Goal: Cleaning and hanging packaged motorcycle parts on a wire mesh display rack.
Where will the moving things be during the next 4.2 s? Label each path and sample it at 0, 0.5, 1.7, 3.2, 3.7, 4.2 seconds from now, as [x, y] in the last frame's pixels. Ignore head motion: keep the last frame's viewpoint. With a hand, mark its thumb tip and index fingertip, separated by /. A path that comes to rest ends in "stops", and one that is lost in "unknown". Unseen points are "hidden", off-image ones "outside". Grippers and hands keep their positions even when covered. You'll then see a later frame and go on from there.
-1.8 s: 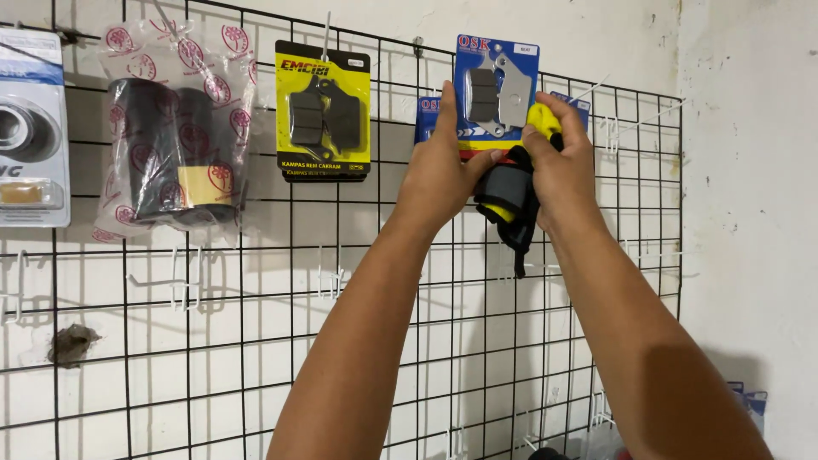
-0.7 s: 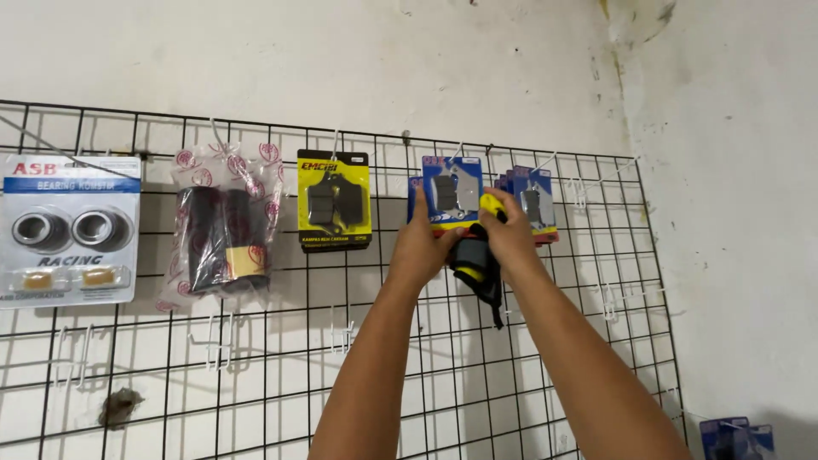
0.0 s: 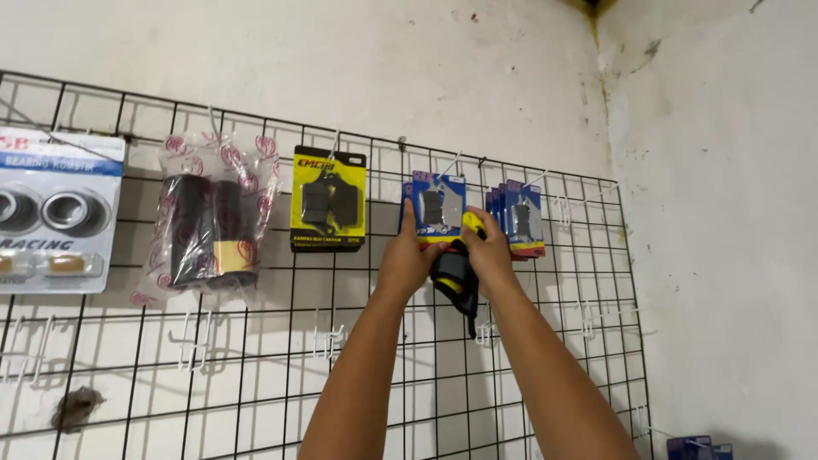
blue brake pad blister pack: [438, 210] [439, 212] [438, 225] [414, 249] hidden hidden
yellow and black cleaning cloth: [458, 271] [459, 272] [458, 282] [529, 336] outside outside
left hand: [445, 247]/[407, 204] [443, 246]/[408, 207] [441, 262]/[407, 219] [386, 442]/[402, 393] unknown
right hand: [459, 229]/[466, 206] [461, 229]/[465, 209] [460, 241]/[466, 221] [523, 298]/[512, 275] unknown

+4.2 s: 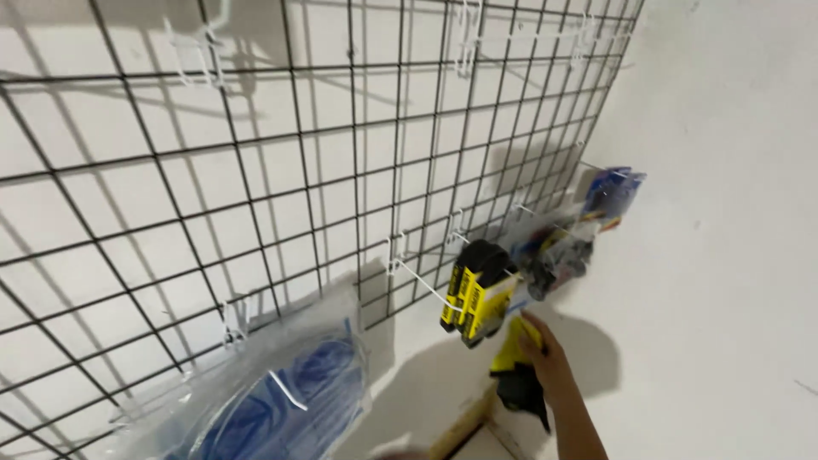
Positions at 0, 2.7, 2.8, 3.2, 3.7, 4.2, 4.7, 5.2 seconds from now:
yellow and black cleaning cloth: [519, 368] hidden outside outside outside outside outside outside
left hand: [398, 459]/[405, 434] outside outside outside outside outside outside outside

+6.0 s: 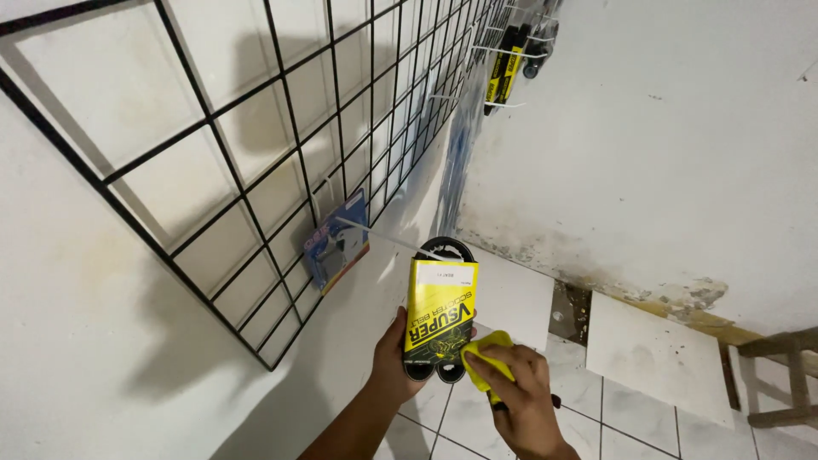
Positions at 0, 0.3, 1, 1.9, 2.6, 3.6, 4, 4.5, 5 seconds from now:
yellow and black cleaning cloth: [487, 362] [509, 312] [458, 359] [478, 314] [453, 361] [472, 299] [468, 300] [472, 287] [469, 292]
scooter belt in yellow VSUPER sleeve: [441, 309] [452, 332] [435, 321] [451, 335] [442, 314] [456, 318] [456, 307] [459, 318] [458, 316]
left hand: [405, 310]/[445, 300] [417, 339]/[439, 323] [392, 330]/[420, 332] [412, 340]/[442, 348] [414, 335]/[431, 317] [436, 345]/[444, 325] [419, 314]/[448, 308] [429, 324]/[463, 319] [430, 319]/[462, 314]
right hand: [498, 397]/[470, 357] [511, 344]/[487, 308] [463, 383]/[437, 356] [480, 344]/[454, 310] [450, 384]/[420, 357] [475, 322]/[445, 291] [476, 324]/[439, 296] [479, 313]/[450, 277] [475, 323]/[444, 286]

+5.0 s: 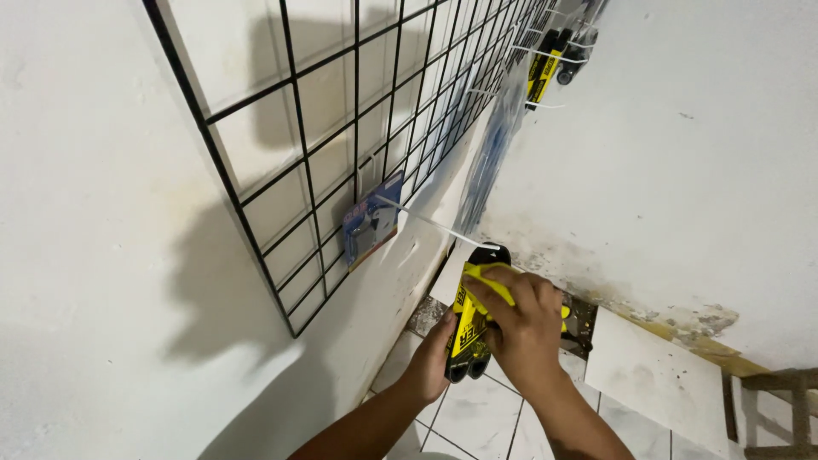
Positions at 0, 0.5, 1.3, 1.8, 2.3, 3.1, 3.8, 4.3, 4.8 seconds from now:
yellow and black cleaning cloth: [493, 289] [471, 353] [496, 282] [476, 340] [476, 352] [508, 341] [499, 342] [486, 357] [483, 350]
scooter belt in yellow VSUPER sleeve: [477, 313] [466, 296] [478, 322] [467, 295] [463, 289] [459, 301] [455, 302] [447, 295] [462, 293]
left hand: [449, 313]/[480, 311] [423, 298]/[460, 302] [444, 318]/[482, 318] [430, 301]/[459, 297] [426, 293]/[457, 286] [423, 302]/[457, 296] [414, 304]/[443, 301] [409, 297]/[445, 290] [424, 297]/[459, 294]
right hand: [495, 320]/[469, 280] [467, 380]/[435, 349] [486, 307]/[472, 272] [476, 363]/[447, 330] [477, 379]/[445, 347] [519, 361]/[487, 325] [507, 355]/[478, 326] [498, 379]/[467, 344] [487, 369]/[457, 338]

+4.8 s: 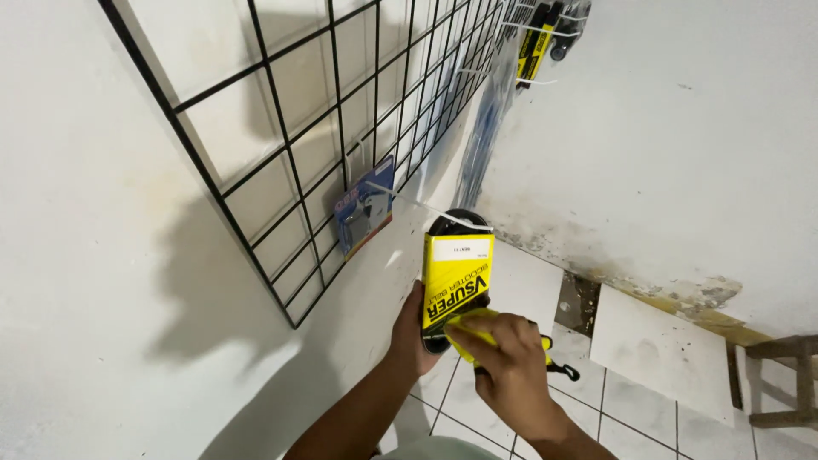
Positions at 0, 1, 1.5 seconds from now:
yellow and black cleaning cloth: [478, 335] [492, 285] [497, 283]
scooter belt in yellow VSUPER sleeve: [456, 280] [471, 302] [471, 306]
left hand: [418, 286]/[453, 280] [432, 302]/[461, 303] [438, 307]/[470, 303]
right hand: [484, 353]/[452, 324] [490, 308]/[462, 275] [501, 305]/[473, 268]

